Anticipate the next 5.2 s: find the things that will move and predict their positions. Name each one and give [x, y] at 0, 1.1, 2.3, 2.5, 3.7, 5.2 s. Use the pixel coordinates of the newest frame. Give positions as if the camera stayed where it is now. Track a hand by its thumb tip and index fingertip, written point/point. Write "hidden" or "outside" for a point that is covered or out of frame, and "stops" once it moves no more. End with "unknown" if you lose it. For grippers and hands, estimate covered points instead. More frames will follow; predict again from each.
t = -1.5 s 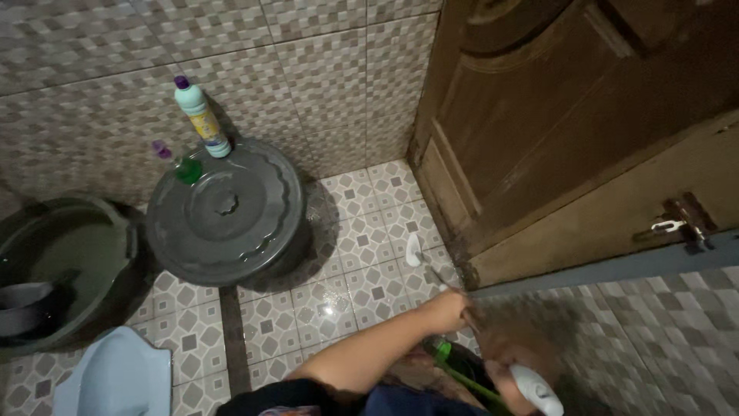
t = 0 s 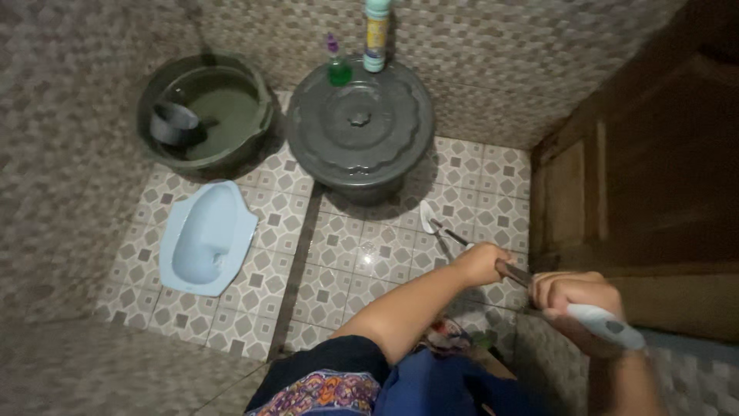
long-handled white scrub brush: [491, 261] [383, 261] [379, 225] [360, 239] [280, 182] [263, 212]
left hand: [504, 276]/[509, 266] [402, 266]/[400, 262] [399, 227]/[395, 224] [376, 242]/[371, 243] [294, 189]/[286, 183] [265, 217]/[270, 219]
right hand: [546, 314]/[566, 320] [407, 300]/[430, 303] [414, 205]/[435, 209] [379, 195]/[386, 199] [272, 133]/[279, 128] [256, 174]/[261, 164]

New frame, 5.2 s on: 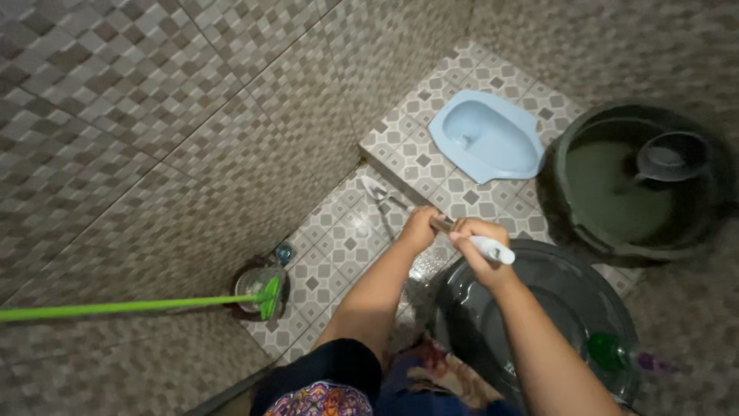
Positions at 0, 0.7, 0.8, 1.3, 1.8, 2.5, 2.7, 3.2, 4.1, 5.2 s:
long-handled white scrub brush: [433, 221] [450, 249] [440, 260] [447, 294] [401, 258] [394, 280] [400, 265] [388, 275] [440, 325] [385, 282]
left hand: [442, 218]/[437, 221] [452, 255]/[459, 250] [452, 262]/[457, 255] [461, 301]/[467, 298] [415, 253]/[418, 251] [412, 275]/[415, 270] [425, 259]/[421, 259] [411, 264]/[408, 265] [472, 319]/[467, 322] [403, 283]/[404, 275]
right hand: [453, 236]/[463, 247] [482, 273]/[491, 287] [473, 288]/[482, 301] [499, 340]/[510, 360] [415, 304]/[427, 314] [431, 319]/[443, 333] [430, 309]/[440, 322] [410, 312]/[421, 324] [493, 383]/[503, 401] [399, 346]/[408, 352]

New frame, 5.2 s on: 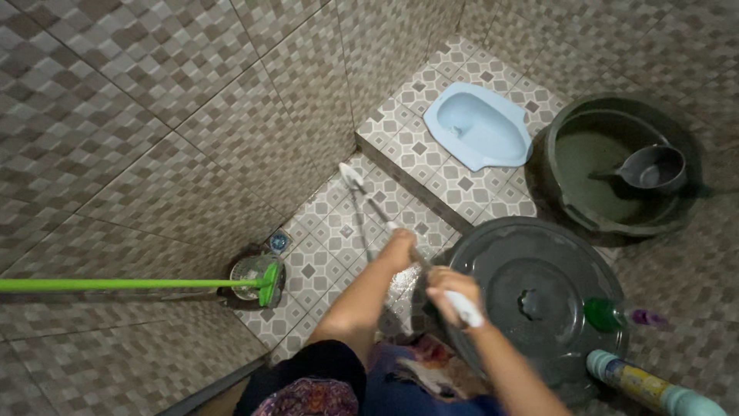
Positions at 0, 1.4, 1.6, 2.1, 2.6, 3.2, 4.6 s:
long-handled white scrub brush: [405, 244] [401, 263] [397, 262] [402, 270] [446, 312] [444, 329] [374, 345]
left hand: [417, 252]/[418, 244] [407, 270]/[418, 262] [408, 266]/[413, 264] [412, 276]/[418, 270] [457, 312]/[464, 307] [451, 327]/[454, 320] [402, 332]/[399, 328]
right hand: [428, 289]/[436, 295] [431, 303]/[446, 312] [418, 312]/[433, 320] [444, 313]/[452, 317] [514, 370]/[529, 377] [510, 377]/[533, 382] [414, 378]/[433, 384]

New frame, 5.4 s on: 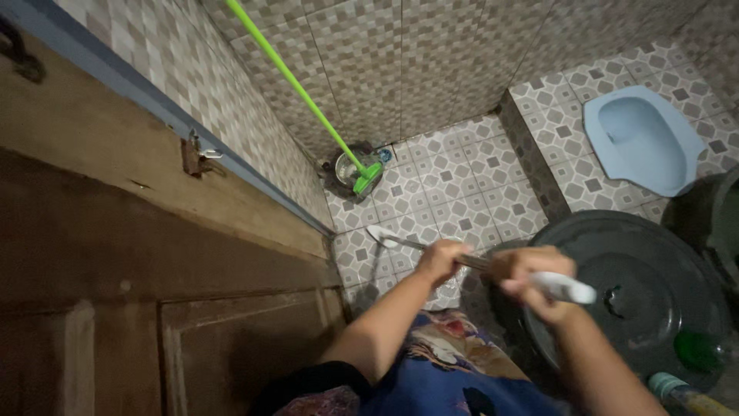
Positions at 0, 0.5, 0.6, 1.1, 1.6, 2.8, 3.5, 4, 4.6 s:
long-handled white scrub brush: [453, 257] [431, 276] [414, 267] [392, 248] [480, 276] [458, 288] [537, 299] [556, 284] [531, 255]
left hand: [461, 257]/[467, 253] [443, 270]/[443, 274] [425, 262]/[421, 265] [402, 250]/[399, 251] [499, 278]/[491, 284] [470, 291]/[466, 294] [549, 304]/[531, 305] [570, 288]/[545, 288] [538, 256]/[521, 261]
right hand: [510, 283]/[529, 292] [482, 288]/[504, 294] [458, 291]/[474, 299] [422, 287]/[436, 290] [534, 311]/[557, 325] [528, 315]/[548, 326] [633, 351]/[658, 368] [589, 340]/[616, 355] [544, 308]/[566, 310]

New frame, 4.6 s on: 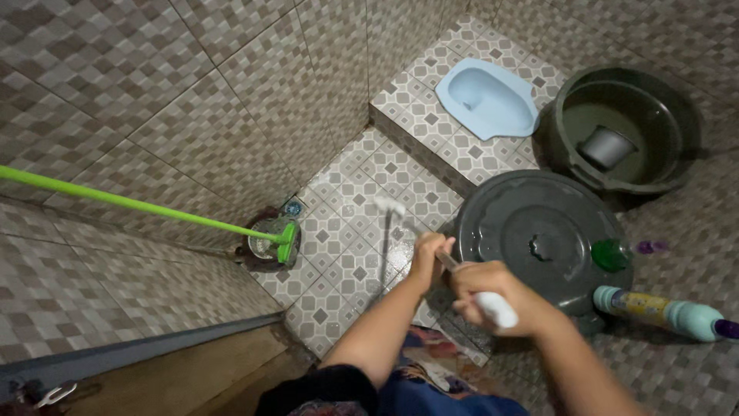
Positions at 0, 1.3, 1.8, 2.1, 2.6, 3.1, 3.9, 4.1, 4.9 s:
long-handled white scrub brush: [439, 253] [427, 228] [402, 218] [402, 203] [398, 205] [404, 211] [437, 199] [417, 185] [373, 128]
left hand: [451, 243]/[440, 254] [437, 233]/[435, 232] [417, 229]/[409, 229] [422, 219]/[417, 218] [422, 224]/[416, 227] [420, 238]/[414, 238] [449, 223]/[444, 224] [425, 208]/[424, 207] [386, 141]/[387, 126]
right hand: [462, 308]/[478, 301] [430, 275]/[444, 274] [384, 252]/[393, 255] [373, 209]/[380, 217] [383, 179]/[385, 194] [406, 188]/[403, 201] [450, 179]/[449, 189] [444, 157]/[446, 170] [363, 85]/[375, 91]

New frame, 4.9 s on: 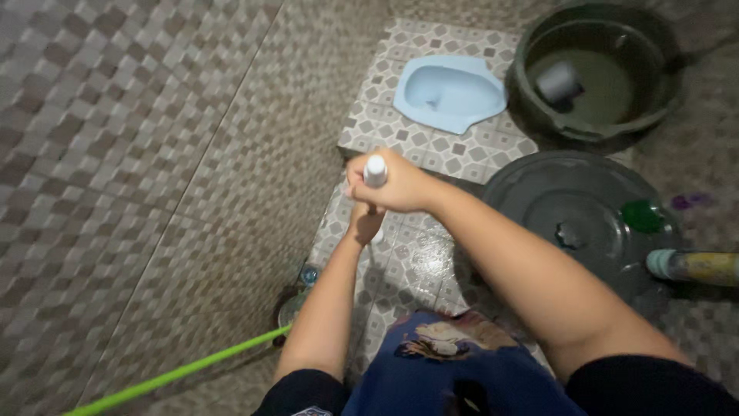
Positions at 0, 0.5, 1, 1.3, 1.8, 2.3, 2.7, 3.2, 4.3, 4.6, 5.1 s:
long-handled white scrub brush: [373, 208] [307, 226] [320, 213] [377, 213] [448, 261] [527, 302] [478, 296] [484, 289] [217, 292] [158, 333] [166, 369]
left hand: [386, 200]/[380, 183] [314, 201]/[325, 190] [345, 203]/[349, 194] [402, 203]/[411, 193] [453, 238]/[465, 233] [524, 285]/[518, 288] [477, 252]/[478, 243] [489, 251]/[488, 242] [226, 279]/[215, 284] [156, 316]/[146, 324] [207, 280]/[207, 287]
right hand: [352, 193]/[368, 193] [285, 217]/[297, 215] [294, 203]/[307, 206] [368, 213]/[383, 214] [449, 263]/[466, 264] [545, 309]/[569, 310] [485, 316]/[501, 315] [482, 290]/[500, 293] [200, 315]/[171, 273] [237, 309]/[220, 284] [320, 261]/[313, 249]

